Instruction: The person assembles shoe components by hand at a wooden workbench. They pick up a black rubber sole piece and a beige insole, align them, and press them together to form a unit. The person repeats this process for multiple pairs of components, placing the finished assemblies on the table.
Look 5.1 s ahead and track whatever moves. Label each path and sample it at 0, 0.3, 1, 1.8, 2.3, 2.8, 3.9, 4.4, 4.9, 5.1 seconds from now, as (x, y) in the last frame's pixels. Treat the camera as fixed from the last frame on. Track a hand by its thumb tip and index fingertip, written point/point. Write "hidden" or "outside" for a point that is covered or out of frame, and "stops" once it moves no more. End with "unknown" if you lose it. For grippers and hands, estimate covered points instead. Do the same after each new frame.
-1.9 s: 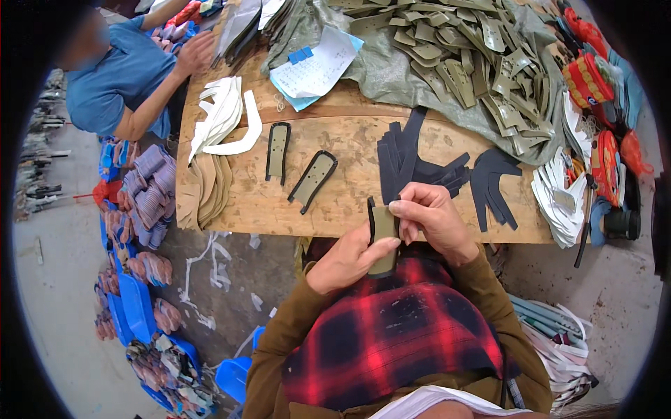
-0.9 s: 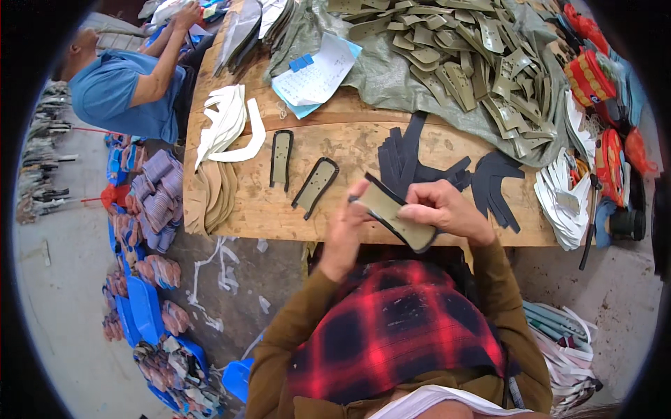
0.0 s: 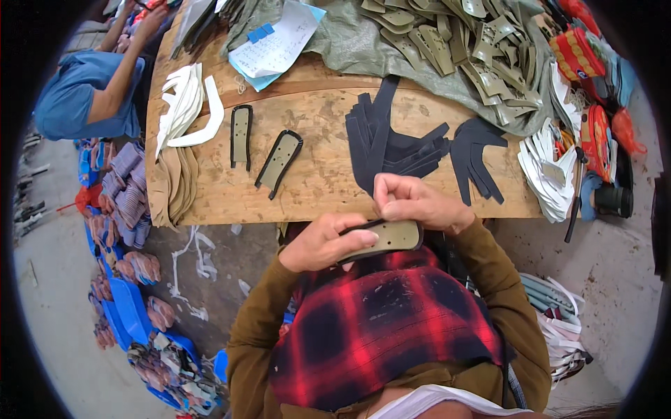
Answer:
olive insole with black trim: (384, 237) (386, 233) (389, 195) (373, 178) (377, 188) (366, 191) (246, 160) stops
curved black strip: hidden hidden hidden hidden hidden hidden (373, 166) (346, 186) stops
left hand: (372, 237)/(368, 248) (378, 232)/(373, 241) (381, 201)/(382, 210) (363, 182)/(367, 167) (342, 170)/(393, 202) (368, 201)/(387, 202) (381, 201)/(379, 203) (340, 181)/(353, 172) (348, 184)/(362, 176) (346, 183)/(360, 176)
right hand: (379, 216)/(386, 213) (385, 202)/(395, 201) (401, 154)/(393, 164) (380, 140)/(359, 146) (389, 143)/(382, 144) (377, 159)/(361, 145) (395, 202)/(398, 191) (431, 47)/(442, 36) (463, 51)/(472, 23) (471, 52)/(481, 37)

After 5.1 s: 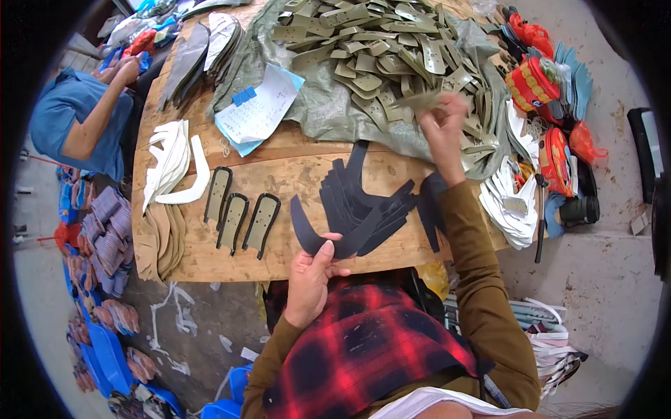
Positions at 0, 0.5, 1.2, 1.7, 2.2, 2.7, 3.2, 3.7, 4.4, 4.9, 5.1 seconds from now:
curved black strip: (329, 246) (325, 245) (331, 244) (325, 240) (325, 239) (325, 240) (334, 254) (334, 255) (328, 267) (340, 254) (344, 241)
olive perforated insole: hidden hidden (426, 173) (363, 234) (361, 235) (360, 261) (352, 261) (349, 255) (345, 260) (354, 249) (357, 247)
olive perforated insole: (421, 101) (403, 129) stops
left hand: (326, 244)/(338, 236) (327, 242)/(338, 237) (321, 238)/(336, 225) (321, 240)/(341, 226) (321, 240)/(341, 226) (324, 234)/(334, 237) (331, 259)/(332, 247) (330, 263)/(334, 247) (337, 231)/(339, 235) (336, 247)/(346, 259) (347, 254)/(343, 259)
right hand: (432, 112)/(441, 96) (410, 133)/(416, 120) (418, 184)/(414, 174) (361, 249)/(355, 226) (359, 249)/(349, 229) (365, 266)/(364, 250) (364, 263)/(361, 253) (359, 265)/(358, 250) (351, 279)/(341, 253) (357, 271)/(344, 249) (357, 271)/(348, 253)

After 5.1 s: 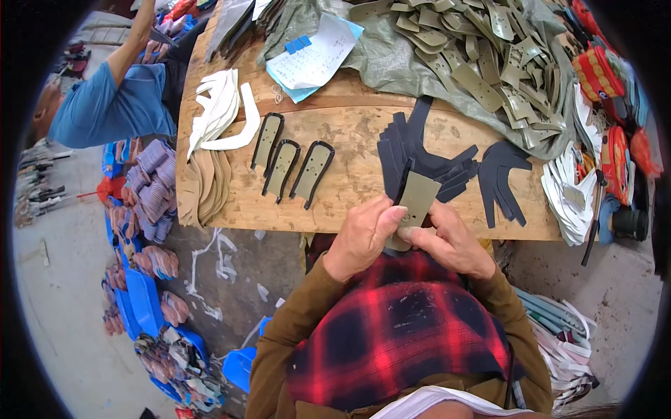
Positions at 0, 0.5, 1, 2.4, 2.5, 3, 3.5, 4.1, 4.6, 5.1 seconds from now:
curved black strip: (399, 199) (372, 163) (397, 189) (376, 216) (378, 216) (384, 192) (391, 254) (392, 234) (403, 205) (392, 182)
olive perforated insole: (413, 207) (373, 215) (380, 230) (388, 221) (390, 221) (376, 206) (410, 268) (407, 247) (412, 213) (400, 197)
left hand: (402, 214)/(396, 218) (376, 207)/(374, 185) (373, 225)/(369, 213) (398, 228)/(405, 215) (402, 230)/(404, 218) (358, 167)/(370, 176) (404, 275)/(401, 261) (395, 244)/(388, 246) (407, 218)/(405, 223) (379, 192)/(394, 207)
right hand: (410, 233)/(402, 213) (414, 212)/(411, 167) (397, 194)/(391, 194) (400, 191)/(401, 202) (404, 185)/(405, 199) (386, 209)/(398, 213) (406, 254)/(412, 251) (405, 218)/(407, 218) (422, 171)/(414, 185) (407, 187)/(401, 149)

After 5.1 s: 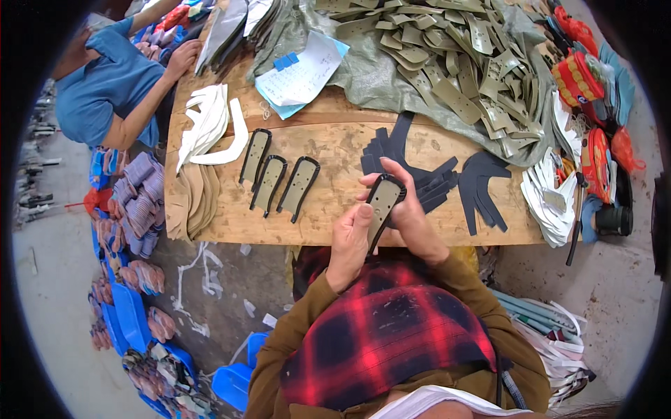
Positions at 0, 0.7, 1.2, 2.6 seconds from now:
curved black strip: (374, 194) (373, 214) (370, 212) (278, 152)
olive perforated insole: (383, 207) (383, 217) (382, 217) (289, 150)
left hand: (363, 205)/(378, 218) (351, 193)/(390, 230) (381, 228)/(394, 232) (376, 205)/(387, 196)
right hand: (389, 198)/(383, 162) (400, 183)/(389, 177) (390, 200)/(377, 186) (460, 117)/(469, 100)

